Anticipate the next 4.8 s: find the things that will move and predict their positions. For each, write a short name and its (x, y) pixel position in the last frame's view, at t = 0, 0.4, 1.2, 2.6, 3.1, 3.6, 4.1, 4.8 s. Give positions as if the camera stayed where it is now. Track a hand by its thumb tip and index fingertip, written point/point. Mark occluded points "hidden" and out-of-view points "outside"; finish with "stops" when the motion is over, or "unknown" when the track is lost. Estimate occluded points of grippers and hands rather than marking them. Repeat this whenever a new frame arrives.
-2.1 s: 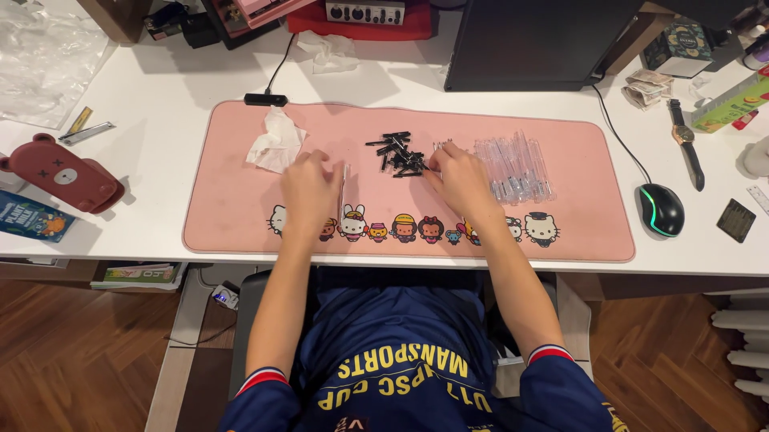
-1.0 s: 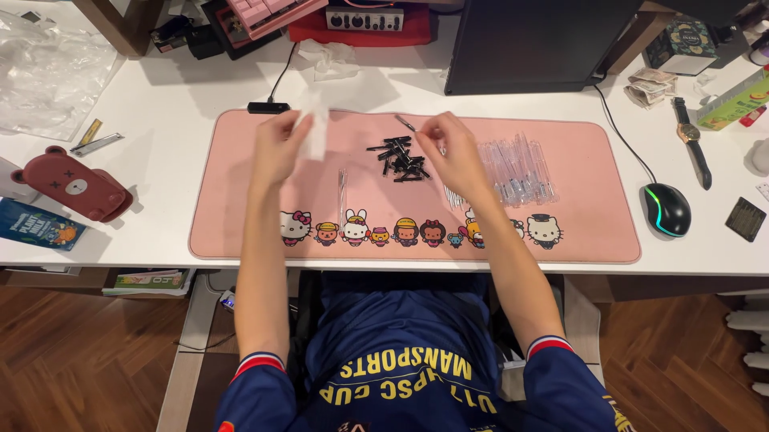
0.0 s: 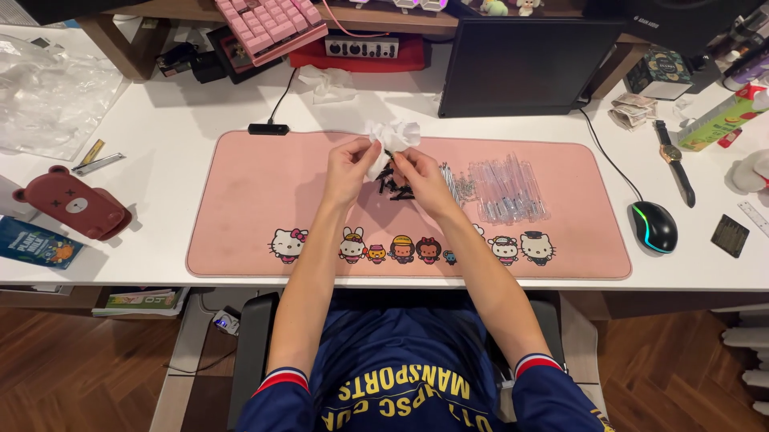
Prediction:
crumpled white tissue: (389, 138) (386, 134) (387, 133) (400, 158) (394, 138) (389, 141) stops
black pen cap: (388, 152) (389, 152) (397, 135) (415, 154) (399, 150) (400, 153) hidden hidden
left hand: (379, 141)/(381, 145) (377, 141)/(378, 141) (385, 145)/(385, 137) (397, 160)/(405, 161) (391, 157)/(391, 144) (387, 153)/(386, 147) (392, 151)/(390, 144) (393, 154)/(390, 148)
right hand: (398, 154)/(392, 166) (399, 154)/(393, 166) (404, 149)/(397, 155) (421, 143)/(420, 143) (410, 149)/(410, 152) (409, 151)/(410, 157) stops

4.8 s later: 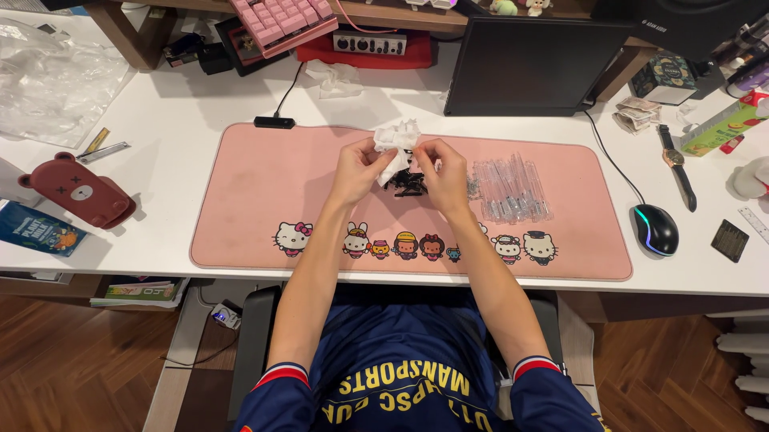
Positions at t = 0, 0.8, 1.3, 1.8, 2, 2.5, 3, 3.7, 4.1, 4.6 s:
crumpled white tissue: (395, 143) (395, 143) (392, 139) (356, 128) (314, 134) (287, 146) stops
black pen cap: hidden hidden (404, 143) (423, 132) (416, 135) (408, 157) (427, 154) (426, 145) (431, 137) (440, 142)
clear pen with ink refill: hidden hidden hidden (344, 207) (344, 207) (344, 207) (346, 196) (392, 146) (392, 153) (393, 162)
left hand: (398, 151)/(395, 145) (398, 150)/(396, 144) (393, 149)/(391, 143) (355, 135)/(349, 128) (317, 142)/(305, 128) (274, 156)/(252, 131) (349, 206)/(342, 209) (389, 144)/(398, 141) (391, 155)/(400, 153) (396, 164)/(399, 158)
right hand: (416, 149)/(416, 156) (415, 149)/(414, 165) (420, 144)/(418, 151) (438, 137)/(436, 141) (430, 142)/(431, 141) (422, 151)/(425, 157) (429, 148)/(431, 145) (439, 138)/(441, 136) (445, 135)/(439, 129) (453, 131)/(455, 124)

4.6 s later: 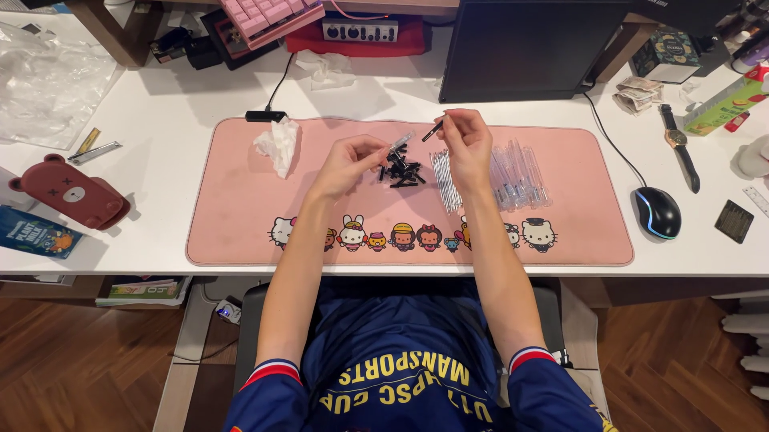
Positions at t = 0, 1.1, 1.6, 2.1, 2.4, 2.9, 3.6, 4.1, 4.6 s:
black pen cap: (433, 130) (412, 139) (411, 137) (411, 134) (427, 131) (412, 122) (400, 132) (394, 179) (397, 178)
clear pen with ink refill: (384, 152) (390, 153) (390, 152) (395, 153) (402, 154) (381, 123) (371, 127) (381, 148) (382, 148)
left hand: (387, 154)/(391, 148) (392, 156)/(392, 149) (392, 159)/(391, 151) (395, 159)/(394, 152) (398, 167)/(402, 154) (367, 127)/(368, 119) (358, 123)/(364, 116) (375, 136)/(385, 130) (374, 133)/(383, 127)
right hand: (445, 118)/(448, 111) (421, 130)/(425, 126) (417, 132)/(419, 127) (411, 136)/(415, 121) (432, 123)/(437, 113) (423, 129)/(423, 118) (416, 136)/(399, 144) (387, 163)/(380, 183) (391, 158)/(384, 174)

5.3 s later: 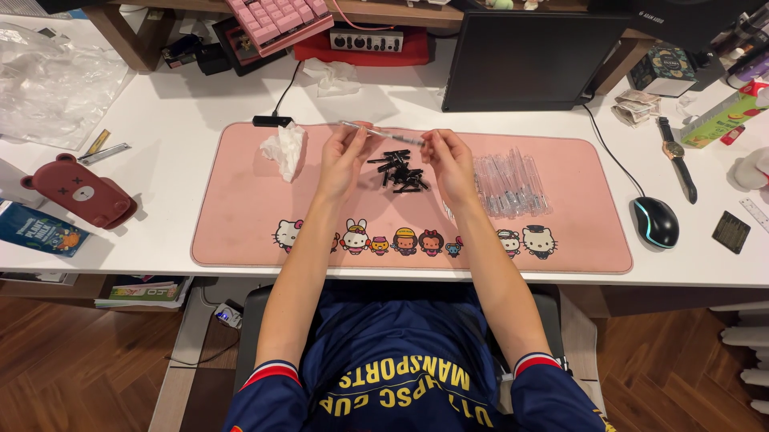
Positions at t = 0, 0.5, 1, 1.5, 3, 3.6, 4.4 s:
black pen cap: (407, 139) (363, 193) (375, 127) (350, 127) hidden (267, 182) (267, 182)
clear pen with ink refill: (380, 132) (385, 175) (404, 131) (379, 138) hidden (260, 207) (260, 207)
left hand: (365, 130)/(370, 123) (395, 164)/(402, 142) (359, 133)/(362, 127) (364, 133)/(365, 126) (314, 164)/(313, 172) (355, 191)/(347, 206) (394, 142)/(398, 141)
right hand: (434, 134)/(424, 133) (420, 146)/(414, 147) (446, 132)/(443, 136) (420, 149)/(420, 151) (542, 170)/(550, 170) (544, 185)/(556, 186) (400, 153)/(400, 147)

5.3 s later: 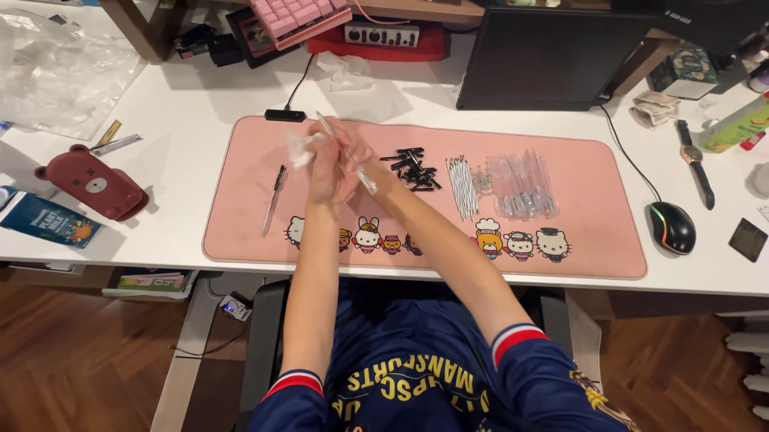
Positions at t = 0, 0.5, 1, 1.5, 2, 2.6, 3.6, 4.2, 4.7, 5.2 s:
crumpled white tissue: (299, 149) (408, 133) (422, 135) (406, 144) (421, 138) (445, 126) (441, 123) (430, 133) (415, 135) (430, 134)
empty clear pen barrel: (345, 151) (381, 140) (418, 129) (419, 135) (437, 132) (431, 136) (429, 135) (403, 136) (410, 139) (426, 138)
left hand: (331, 133)/(344, 142) (373, 119)/(388, 115) (412, 140)/(410, 131) (410, 144)/(404, 144) (415, 151)/(412, 138) (415, 152)/(411, 146) (414, 149)/(414, 145) (400, 134)/(400, 126) (405, 148)/(401, 144) (416, 151)/(416, 152)
right hand: (342, 144)/(339, 136) (420, 130)/(418, 121) (428, 129)/(434, 121) (407, 146)/(410, 134) (429, 133)/(428, 131) (455, 118)/(450, 125) (455, 123)/(450, 128) (446, 127)/(439, 127) (421, 140)/(419, 134) (434, 132)/(429, 129)

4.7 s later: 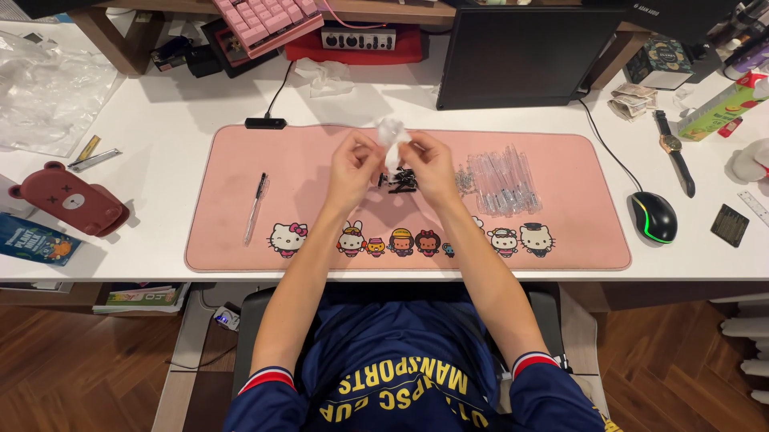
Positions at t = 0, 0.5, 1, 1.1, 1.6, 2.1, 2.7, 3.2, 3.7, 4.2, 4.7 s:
crumpled white tissue: (390, 139) (405, 138) (401, 139) (399, 139) (403, 136) (396, 139) (423, 120) (415, 127) (406, 133) (384, 140) (287, 127)
empty clear pen barrel: (387, 143) (403, 141) (403, 143) (402, 143) (403, 143) (402, 143) (388, 133) (400, 150) (377, 135) (332, 122) (274, 120)
left hand: (383, 152)/(378, 149) (393, 155)/(393, 156) (390, 153)/(392, 159) (391, 154)/(392, 156) (392, 156)/(391, 156) (392, 157)/(392, 158) (377, 145)/(379, 148) (397, 160)/(394, 158) (371, 140)/(372, 135) (320, 124)/(324, 122) (259, 130)/(266, 123)
right hand: (399, 144)/(397, 138) (411, 135)/(406, 132) (414, 136)/(410, 138) (409, 138)/(406, 139) (416, 133)/(413, 135) (407, 139)/(405, 140) (435, 125)/(430, 119) (427, 129)/(421, 123) (423, 131)/(415, 126) (399, 140)/(395, 135) (301, 133)/(300, 130)

